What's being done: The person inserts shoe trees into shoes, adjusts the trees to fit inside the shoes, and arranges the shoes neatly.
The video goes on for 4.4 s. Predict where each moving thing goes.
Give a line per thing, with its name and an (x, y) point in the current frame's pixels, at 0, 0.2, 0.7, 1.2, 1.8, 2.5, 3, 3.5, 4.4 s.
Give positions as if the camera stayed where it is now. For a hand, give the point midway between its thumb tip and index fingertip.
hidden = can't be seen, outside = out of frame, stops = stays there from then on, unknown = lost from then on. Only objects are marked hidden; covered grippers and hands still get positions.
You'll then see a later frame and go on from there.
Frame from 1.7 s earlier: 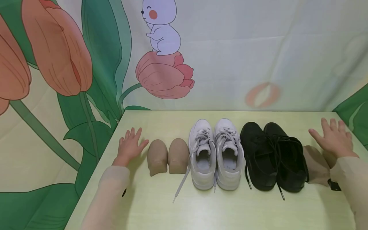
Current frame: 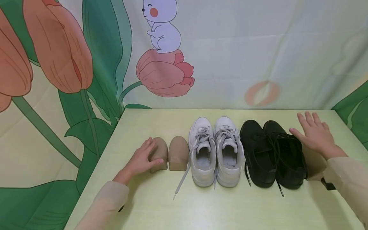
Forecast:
tan shoe tree: (159, 153) (159, 153) (160, 153) (160, 153) (160, 152) (159, 151) (159, 150) (159, 145) (167, 142)
right hand: (278, 120) (276, 120) (271, 121) (269, 122) unknown

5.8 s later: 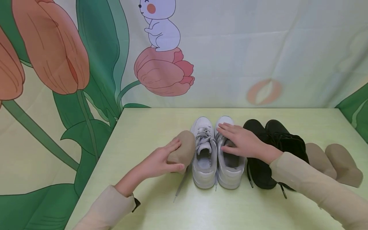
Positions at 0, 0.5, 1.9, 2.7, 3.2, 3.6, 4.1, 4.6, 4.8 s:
tan shoe tree: (183, 149) (188, 154) (197, 166) (202, 167) (204, 165) (205, 165) stops
left hand: (179, 148) (184, 153) (190, 165) (195, 165) (198, 162) (201, 162) (202, 161) (205, 160) (206, 160)
right hand: (211, 136) (204, 140) (199, 139) stops

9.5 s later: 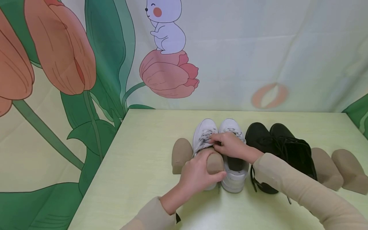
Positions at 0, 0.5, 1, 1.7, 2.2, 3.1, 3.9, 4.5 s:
left hand: (212, 156) (210, 158) (210, 156) (211, 153) (203, 151) (202, 147) (211, 150) (211, 149)

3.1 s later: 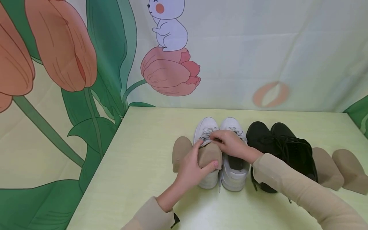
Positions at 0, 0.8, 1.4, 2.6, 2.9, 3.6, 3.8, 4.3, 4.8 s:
left hand: (204, 146) (213, 148) (212, 148) (207, 146) stops

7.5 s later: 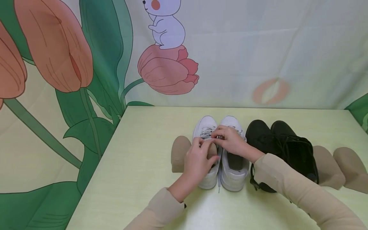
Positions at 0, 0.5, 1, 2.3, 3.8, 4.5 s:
left hand: (209, 145) (207, 146) (207, 146) (203, 144) (203, 144) (202, 147)

